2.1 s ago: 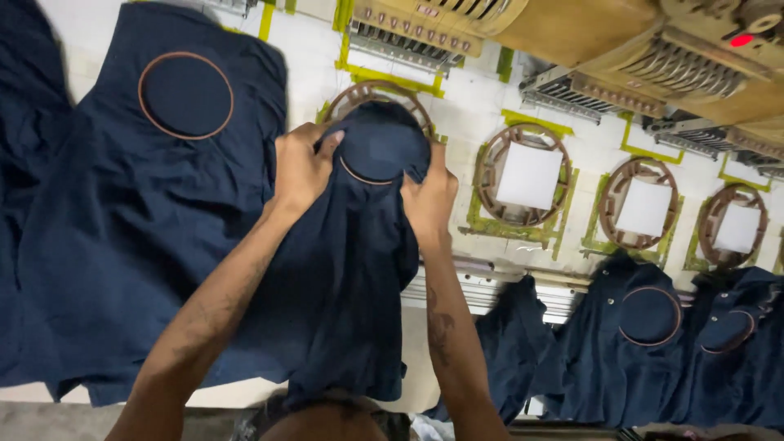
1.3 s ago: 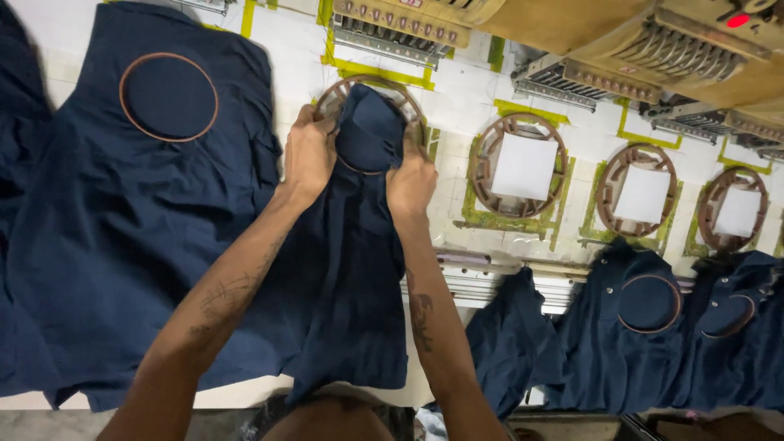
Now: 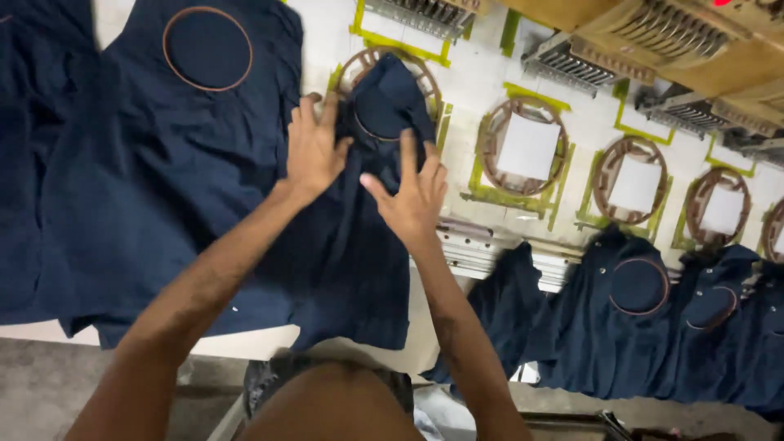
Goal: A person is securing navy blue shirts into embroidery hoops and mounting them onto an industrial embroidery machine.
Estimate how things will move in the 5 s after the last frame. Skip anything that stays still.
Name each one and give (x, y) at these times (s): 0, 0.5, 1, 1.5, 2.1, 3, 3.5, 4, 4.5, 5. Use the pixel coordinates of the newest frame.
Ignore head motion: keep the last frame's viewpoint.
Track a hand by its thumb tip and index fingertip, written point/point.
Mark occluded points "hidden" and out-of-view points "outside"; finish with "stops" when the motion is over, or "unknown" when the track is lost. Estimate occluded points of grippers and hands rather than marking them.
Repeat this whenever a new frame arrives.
navy shirt with embroidery hoop: (358, 214) (358, 210) (361, 213) (363, 210) (376, 198) (355, 256) (364, 234) (348, 272) (348, 246) (357, 214)
left hand: (348, 141)/(334, 92) (370, 140)/(359, 90) (371, 139)/(360, 90) (374, 139)/(367, 92) (320, 127)/(327, 107) (341, 299)/(351, 286) (207, 271)/(205, 238) (144, 386)/(182, 379) (380, 175)/(378, 143) (369, 109)/(371, 80)
right hand: (363, 176)/(408, 133) (378, 144)/(382, 134) (386, 147)/(383, 135) (396, 139)/(390, 139) (491, 119)/(518, 108) (361, 333)/(394, 289) (495, 245)/(499, 228) (480, 368)/(468, 354) (378, 196)/(386, 164) (408, 98)/(415, 69)

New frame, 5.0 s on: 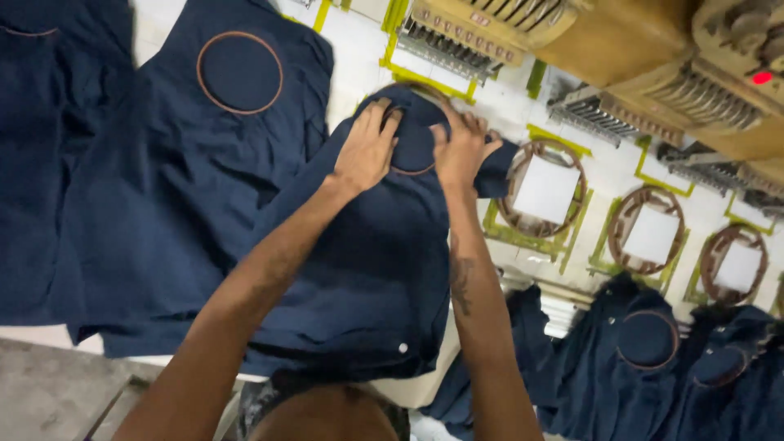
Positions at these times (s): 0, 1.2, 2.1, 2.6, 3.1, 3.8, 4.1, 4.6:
navy shirt with embroidery hoop: (374, 239) (360, 221) (369, 223) (375, 217) stops
left hand: (395, 137)/(401, 110) (400, 140)/(380, 93) (420, 94)/(419, 70) (419, 81)/(412, 71) (406, 97)/(411, 74) (405, 168)/(403, 109) (406, 166)/(403, 110) (425, 130)/(426, 111)
right hand: (434, 129)/(445, 102) (386, 57)/(393, 61) (465, 97)/(464, 100) (456, 99)/(462, 87) (411, 144)/(438, 128) (406, 168)/(447, 128) (403, 170)/(446, 128) (468, 118)/(477, 101)

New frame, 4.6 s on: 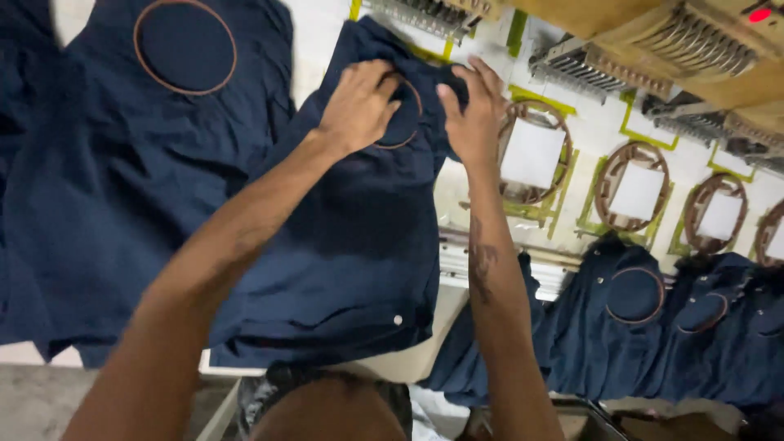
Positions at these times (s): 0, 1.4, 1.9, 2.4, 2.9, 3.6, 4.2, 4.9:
left hand: (399, 104)/(397, 83) (436, 181)/(449, 134) (418, 119)/(434, 107) (462, 134)/(464, 92) (430, 219)/(444, 203) (385, 173)/(330, 109) (370, 143)/(321, 79) (386, 108)/(388, 68)
right hand: (443, 88)/(452, 69) (450, 62)/(486, 73) (450, 130)/(482, 116) (477, 142)/(489, 128) (430, 118)/(443, 84) (398, 174)/(446, 125) (401, 138)/(441, 104) (400, 137)/(430, 100)

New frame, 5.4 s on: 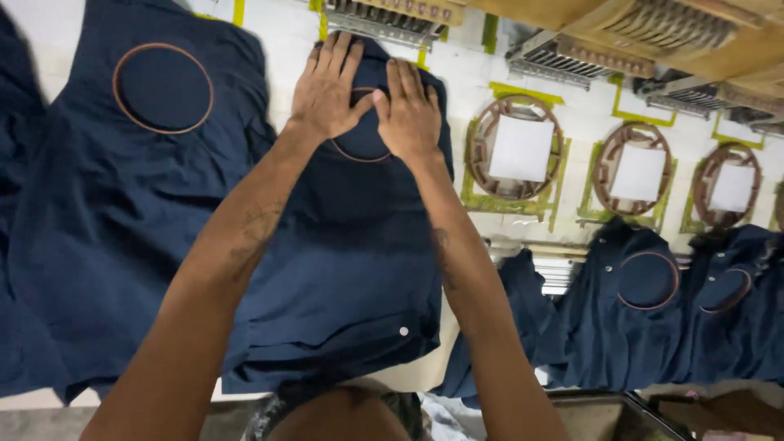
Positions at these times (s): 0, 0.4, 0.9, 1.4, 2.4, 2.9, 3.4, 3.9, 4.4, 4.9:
navy shirt with embroidery hoop: (519, 312) (519, 312) (517, 345) (538, 360) outside (593, 432) (586, 401) (611, 433) (608, 429) outside
left hand: (380, 94)/(362, 41) (383, 110)/(355, 42) (470, 353)/(482, 319) (514, 361)/(514, 338) outside (561, 417)/(566, 397) (551, 382)/(544, 380) (575, 389)/(576, 371) (576, 406)/(569, 385) outside/(589, 420)
right hand: (376, 92)/(390, 60) (440, 191)/(451, 162) (542, 306)/(551, 300) (613, 412)/(664, 373) outside outside/(634, 430) outside (592, 418)/(597, 408) (606, 416)/(600, 413) (632, 411)/(622, 408)

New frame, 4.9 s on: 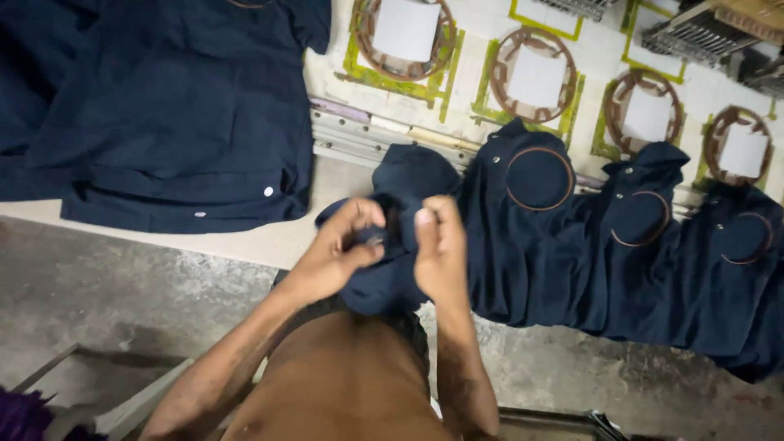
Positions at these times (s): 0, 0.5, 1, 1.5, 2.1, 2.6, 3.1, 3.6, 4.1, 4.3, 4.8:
navy shirt with embroidery hoop: (392, 233) (373, 221) (387, 223) (391, 221) (393, 210) (403, 251) (392, 255) (400, 269) (368, 105) (367, 96) (371, 97)
left hand: (381, 248)/(379, 218) (368, 194)/(360, 214) (407, 250)/(414, 255) (392, 283)/(381, 213) (374, 211)/(375, 193) (368, 296)/(354, 301) (314, 239)/(329, 211) (351, 254)/(372, 224) (339, 65)/(363, 40) (363, 41)/(366, 16) (363, 14)/(358, 20)
right hand: (428, 211)/(420, 210) (367, 318)/(366, 315) (430, 233)/(420, 243) (374, 229)/(381, 233) (422, 234)/(422, 207) (561, 246)/(523, 222) (423, 311)/(451, 258) (479, 262)/(483, 210) (447, 72)/(451, 61) (436, 44)/(437, 22) (430, 26)/(445, 5)

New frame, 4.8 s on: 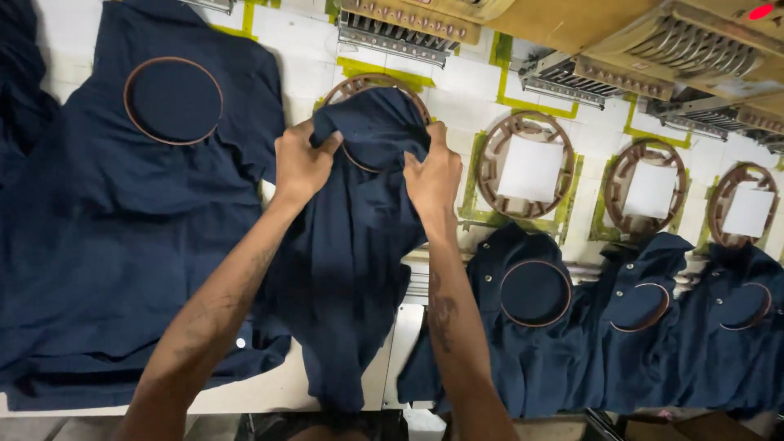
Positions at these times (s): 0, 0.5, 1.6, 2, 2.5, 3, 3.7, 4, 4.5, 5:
navy shirt with embroidery hoop: (349, 239) (352, 242) (364, 215) (355, 260) (350, 340) (362, 328) (370, 289) (379, 280) (344, 333) (351, 301)
left hand: (330, 136)/(325, 142) (339, 130)/(335, 120) (396, 378)/(381, 344) (339, 376)/(344, 385) (350, 424)/(349, 427) (391, 413)/(396, 410) (274, 356)/(290, 337) (221, 298)/(213, 271) (63, 420)/(9, 438) (236, 344)/(234, 321)
right hand: (411, 153)/(427, 132) (402, 158)/(418, 122) (512, 150)/(513, 142) (366, 373)/(393, 321) (425, 396)/(428, 385) (435, 399)/(435, 389) (472, 311)/(481, 300) (540, 331)/(564, 317) (570, 318)/(596, 295) (427, 385)/(440, 348)

